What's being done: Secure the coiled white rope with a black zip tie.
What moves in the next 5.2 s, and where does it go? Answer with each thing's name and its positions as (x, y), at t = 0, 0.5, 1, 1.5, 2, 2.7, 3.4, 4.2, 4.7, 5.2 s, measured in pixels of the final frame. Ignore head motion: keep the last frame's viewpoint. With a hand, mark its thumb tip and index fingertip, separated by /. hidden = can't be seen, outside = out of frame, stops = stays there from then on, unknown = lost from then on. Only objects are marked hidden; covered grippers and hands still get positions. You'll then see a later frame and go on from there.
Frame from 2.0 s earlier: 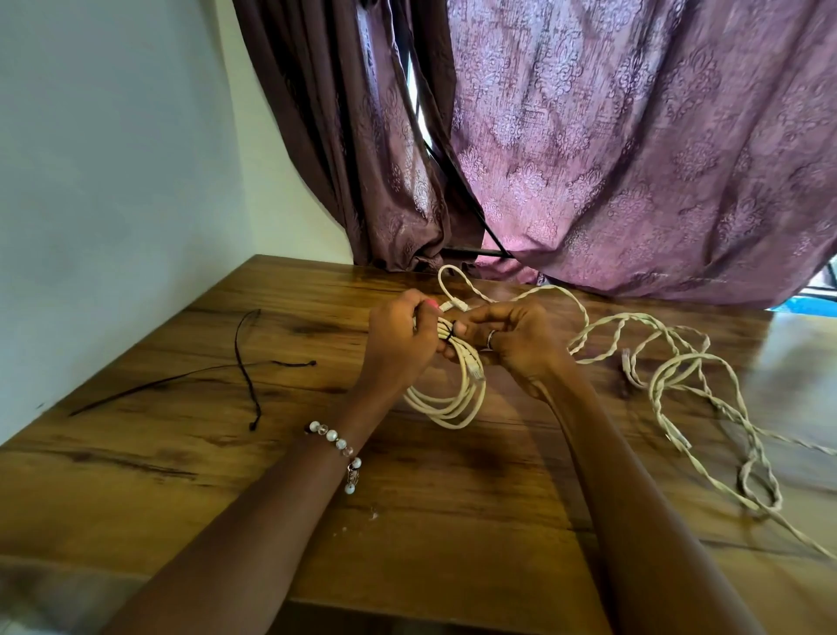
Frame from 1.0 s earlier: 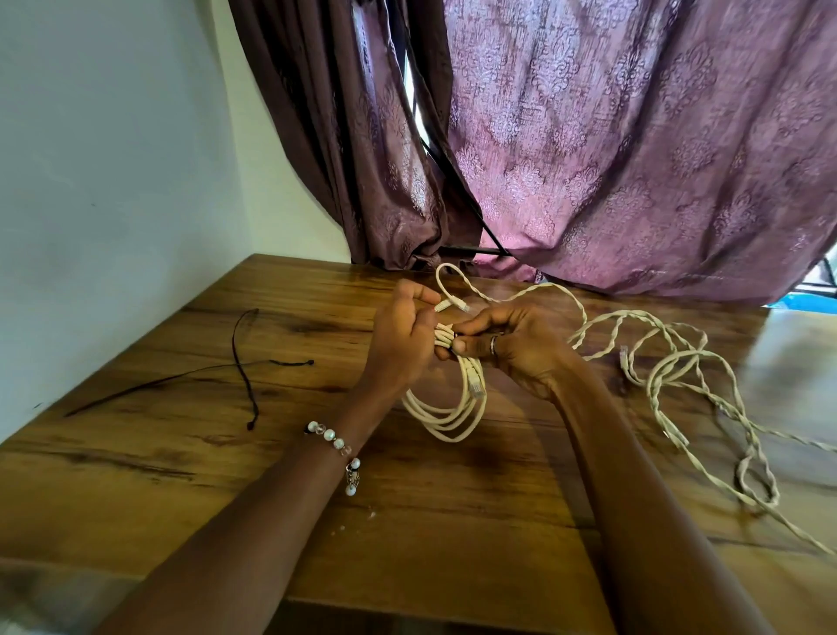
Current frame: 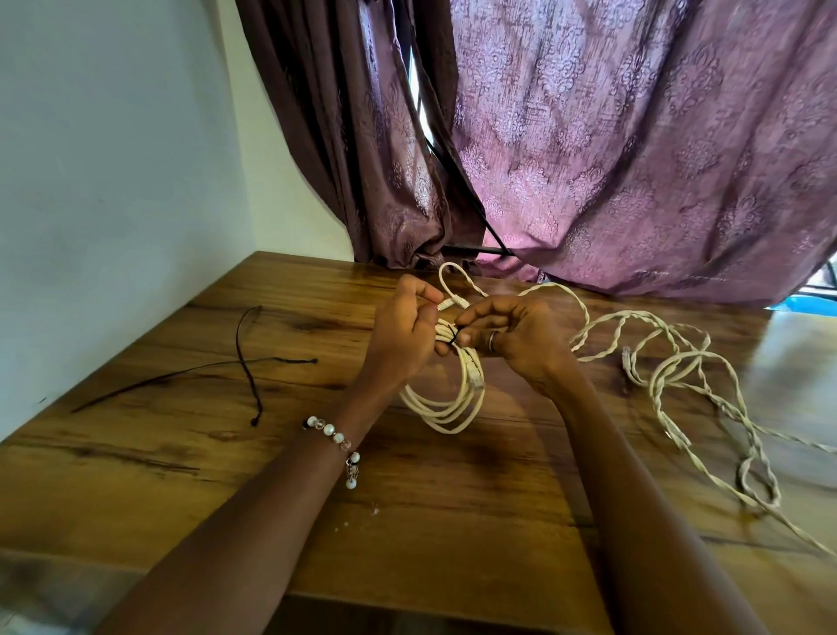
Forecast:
black zip tie: (454, 336) (447, 330) (449, 334) (452, 339) (453, 334) (453, 336) (455, 333) (458, 351) (456, 355) (453, 347)
left hand: (427, 302)/(435, 296) (427, 297)/(431, 286) (427, 296)/(430, 277) (431, 298)/(432, 278) (426, 298)/(431, 279) (425, 301)/(433, 286) (426, 302)/(435, 289) (443, 311)/(455, 298) (443, 314)/(454, 301) (443, 312)/(451, 306)
right hand: (462, 340)/(460, 324) (451, 336)/(445, 317) (448, 327)/(447, 317) (453, 324)/(449, 328) (462, 322)/(451, 323) (465, 332)/(457, 320) (465, 325)/(460, 316) (468, 343)/(460, 332) (467, 342)/(456, 336) (468, 332)/(450, 325)

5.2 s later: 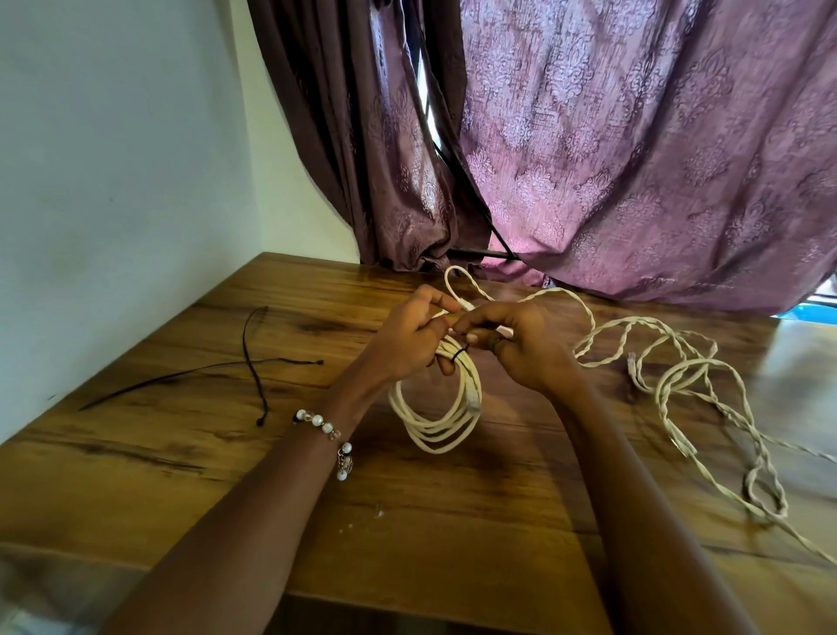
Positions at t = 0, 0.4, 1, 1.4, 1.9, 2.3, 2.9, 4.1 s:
coiled white rope: (438, 398) (457, 383) (477, 378) (462, 373) (468, 367) (465, 362) (458, 362) (464, 355)
black zip tie: (459, 351) (472, 320) (486, 319) (456, 330) (470, 319) (470, 325) (467, 323) (476, 313)
left hand: (449, 315)/(457, 310) (466, 318)/(472, 324) (487, 324)/(483, 330) (454, 318)/(462, 323) (468, 316)/(471, 318) (463, 316)/(470, 319) (462, 318)/(465, 315) (471, 312)/(463, 309)
right hand: (474, 336)/(456, 328) (483, 310)/(474, 303) (499, 306)/(490, 295) (474, 327)/(464, 319) (477, 308)/(474, 313) (474, 330)/(473, 332) (476, 333)/(469, 334) (485, 309)/(479, 299)

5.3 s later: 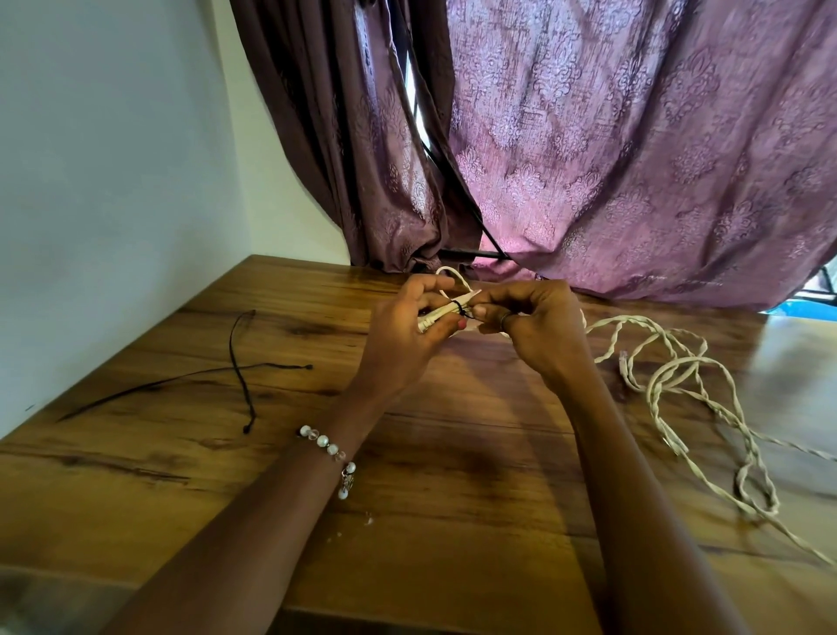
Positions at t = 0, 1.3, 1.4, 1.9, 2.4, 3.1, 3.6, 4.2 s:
right hand: (477, 311)/(472, 297) (475, 316)/(470, 304) (473, 315)/(471, 302) (471, 311)/(465, 305) (466, 311)/(461, 293) (474, 303)/(463, 297) (466, 299)/(466, 286) (464, 296)/(466, 284)

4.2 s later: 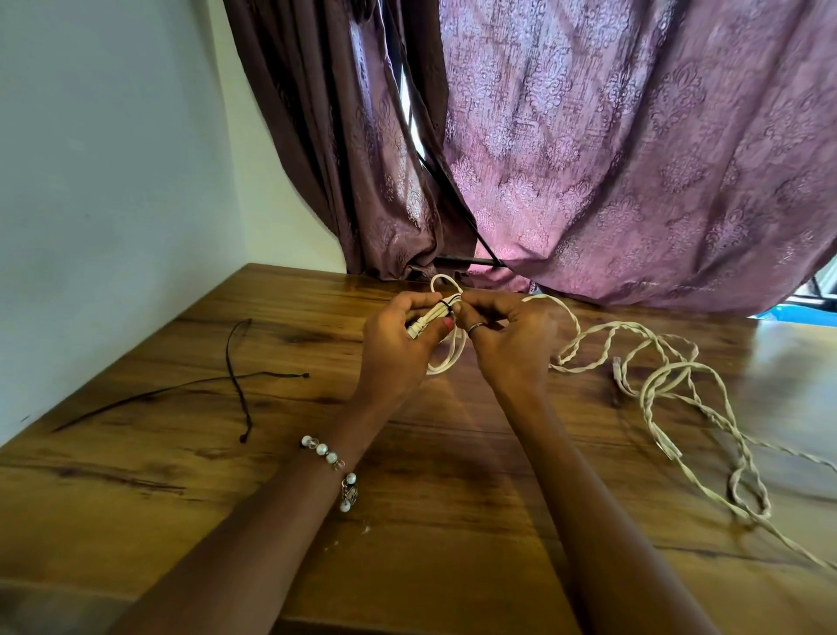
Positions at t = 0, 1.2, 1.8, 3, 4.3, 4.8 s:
coiled white rope: (438, 333) (441, 343) (446, 352) (450, 385) (457, 380) (469, 375)
black zip tie: (449, 308) (458, 320) (457, 319) (438, 342) (445, 339) (485, 330)
left hand: (450, 318)/(441, 297) (458, 331)/(448, 305) (458, 328)/(450, 310) (425, 326)/(433, 320) (454, 369)/(438, 314) (460, 357)/(456, 332)
right hand: (459, 304)/(461, 292) (472, 317)/(462, 303) (472, 316)/(487, 285) (455, 342)/(451, 306) (448, 351)/(459, 302) (484, 384)/(488, 329)

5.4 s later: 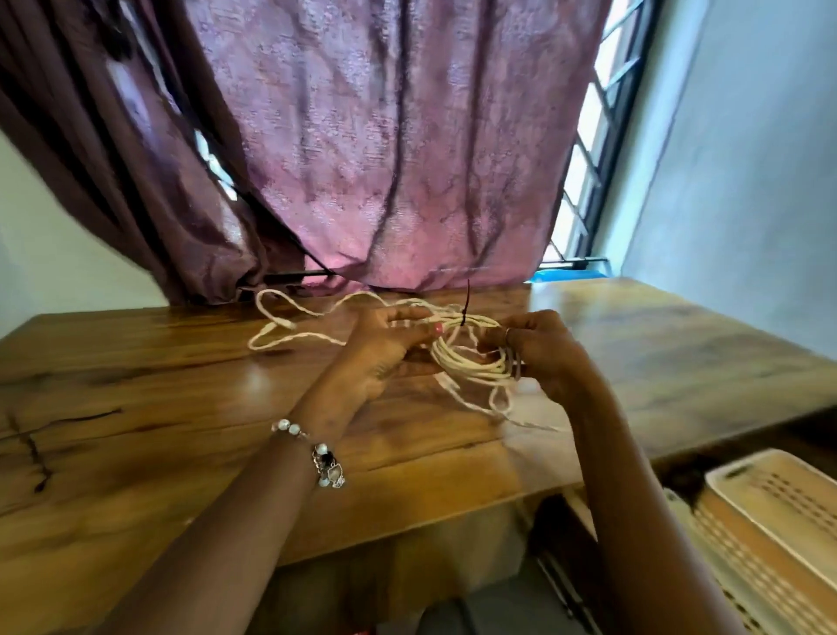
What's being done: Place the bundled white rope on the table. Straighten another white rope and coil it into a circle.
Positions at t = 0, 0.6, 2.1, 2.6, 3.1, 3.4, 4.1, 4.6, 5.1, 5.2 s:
coiled white rope: (471, 348) (658, 385) (643, 383) stops
black zip tie: (466, 308) (677, 356) (661, 362) hidden hidden hidden hidden hidden hidden hidden
twisted white rope: (379, 304) (379, 304) (441, 327) (375, 311) (320, 311) (354, 300) (349, 285) (341, 305) (329, 297) (326, 295)
left hand: (443, 331)/(435, 318) (596, 355)/(596, 349) (310, 345)/(306, 327) (273, 341)/(273, 336) (298, 323)/(295, 315) (196, 288)/(185, 287) (237, 264)/(260, 269) (206, 317)/(203, 317) (197, 255)/(215, 255) (237, 273)/(252, 274)
right hand: (481, 339)/(481, 342) (671, 370)/(688, 399) (384, 321)/(405, 292) (396, 271)/(394, 280) (343, 267)/(332, 279) (386, 268)/(388, 258) (311, 320)/(319, 279) (415, 265)/(418, 271) (379, 282)/(387, 291) (365, 273)/(374, 279)

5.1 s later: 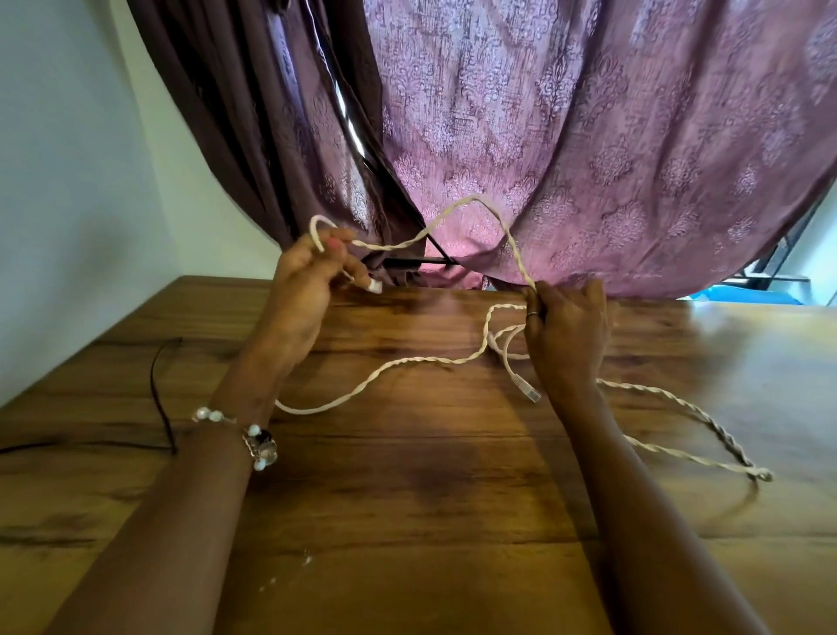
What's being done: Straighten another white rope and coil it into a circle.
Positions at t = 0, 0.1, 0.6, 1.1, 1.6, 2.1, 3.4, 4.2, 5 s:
twisted white rope: (504, 314) (505, 313) (497, 363) (479, 346) (491, 330) (485, 335) (513, 358) (559, 359) (540, 337)
left hand: (339, 237)/(358, 239) (378, 262)/(395, 266) (433, 296)/(447, 299) (320, 272)/(322, 272) (296, 255)/(271, 262) (300, 252)/(314, 250) (422, 352)/(412, 347) (479, 372)/(418, 390) (496, 351)/(505, 360)
right hand: (535, 288)/(540, 300) (524, 276)/(531, 284) (454, 349)/(448, 331) (504, 398)/(489, 344) (577, 336)/(554, 317) (556, 381)/(525, 376) (621, 232)/(603, 236) (662, 227)/(642, 224) (734, 210)/(709, 190)

